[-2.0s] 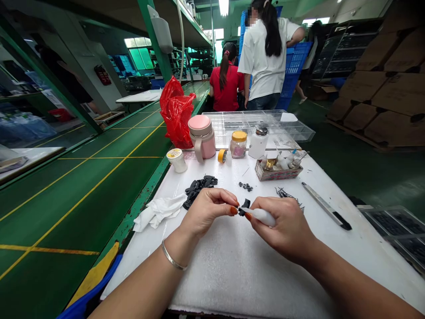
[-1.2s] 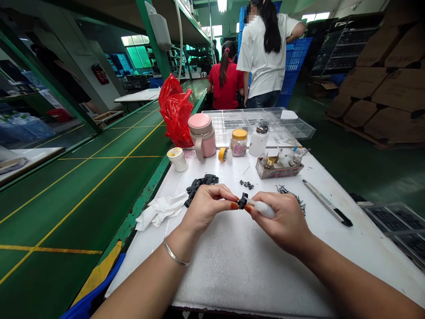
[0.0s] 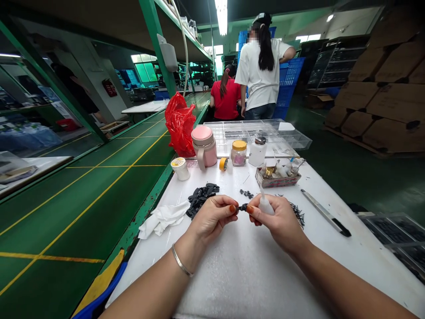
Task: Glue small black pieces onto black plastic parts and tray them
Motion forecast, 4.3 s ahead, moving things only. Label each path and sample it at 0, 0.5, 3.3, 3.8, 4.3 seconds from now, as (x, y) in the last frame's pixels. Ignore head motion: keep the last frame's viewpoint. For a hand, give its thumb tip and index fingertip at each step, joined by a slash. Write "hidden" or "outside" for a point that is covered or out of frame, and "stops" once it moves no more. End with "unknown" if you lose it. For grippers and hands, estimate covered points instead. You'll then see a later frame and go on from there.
white glue bottle: (266, 206) (266, 206) (254, 214) (259, 219) (258, 217)
black plastic part: (243, 207) (243, 207) (233, 218) (239, 222) (239, 221)
left hand: (239, 207)/(236, 206) (242, 206)/(236, 207) (235, 225)/(239, 219) (239, 224)/(235, 222) (238, 222)/(235, 221)
right hand: (245, 208)/(251, 218) (245, 208)/(253, 220) (245, 226)/(254, 239) (239, 226)/(248, 237) (240, 225)/(246, 235)

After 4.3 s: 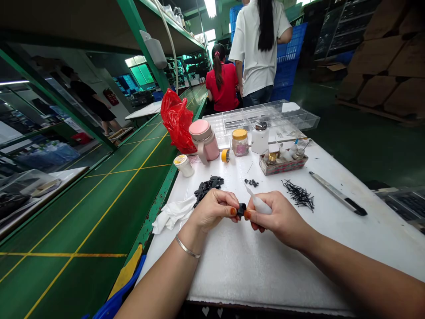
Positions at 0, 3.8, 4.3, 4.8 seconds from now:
white glue bottle: (260, 205) hidden (267, 197) (266, 196)
black plastic part: (242, 210) (247, 190) stops
left hand: (240, 211)/(238, 210) (248, 192)/(248, 187) (244, 194)/(243, 189) (244, 194)/(243, 189)

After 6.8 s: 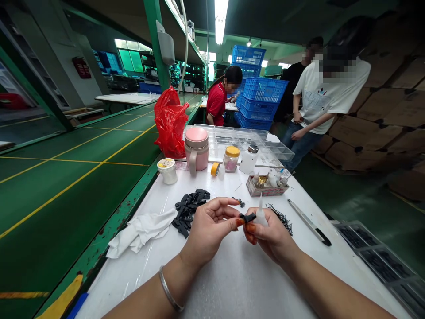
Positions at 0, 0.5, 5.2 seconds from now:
left hand: (246, 219)/(240, 205) (244, 218)/(239, 205) (227, 203)/(222, 203)

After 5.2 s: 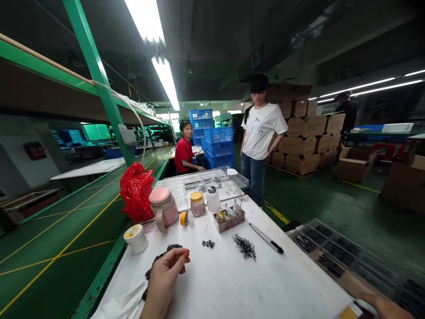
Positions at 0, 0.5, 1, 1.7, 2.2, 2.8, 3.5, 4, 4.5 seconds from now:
white glue bottle: hidden hidden (331, 228) (217, 236) (217, 236) (237, 226) (231, 225) (221, 244) (220, 254)
black plastic part: hidden hidden hidden hidden hidden (193, 242) (194, 256) (197, 260) (199, 261)
left hand: (189, 252)/(189, 253) (189, 252)/(189, 254) (184, 254)/(187, 254) (155, 252)/(158, 247) (166, 275)/(170, 268) (194, 245)/(197, 238) (197, 255)/(198, 249) (198, 257)/(200, 251) (201, 259)/(203, 257)

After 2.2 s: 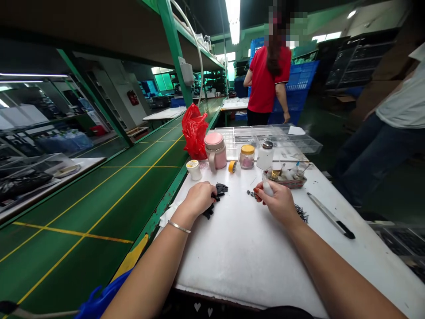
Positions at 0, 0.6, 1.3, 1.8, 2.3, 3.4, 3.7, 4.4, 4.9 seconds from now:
white glue bottle: (268, 188) (292, 187) (287, 184) (279, 196) (273, 205) (266, 200) (268, 200) (286, 187) (288, 187)
black plastic part: hidden (243, 184) (242, 196) (245, 200) (247, 202) (247, 197) (246, 198) (263, 186) (266, 184)
left hand: (214, 200)/(217, 196) (244, 187)/(246, 182) (245, 196)/(246, 192) (246, 198)/(249, 194) (250, 201)/(251, 200) (249, 201)/(248, 200) (244, 196)/(244, 194) (234, 195)/(238, 196) (245, 192)/(250, 195)
right hand: (255, 188)/(257, 193) (292, 194)/(284, 192) (275, 188)/(273, 189) (255, 198)/(259, 201) (255, 200)/(255, 203) (248, 198)/(250, 205) (250, 197)/(251, 203) (265, 185)/(268, 191) (269, 183)/(270, 189)

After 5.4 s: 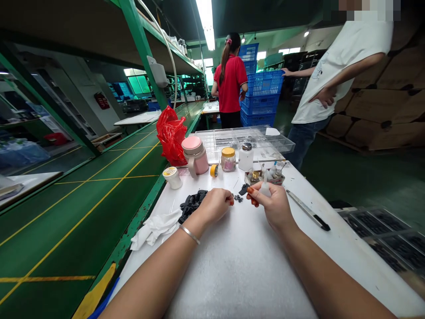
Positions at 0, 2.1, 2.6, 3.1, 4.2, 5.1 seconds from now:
black plastic part: (244, 190) hidden hidden (229, 200) stops
left hand: (227, 203)/(233, 207) (229, 220)/(231, 215) unknown

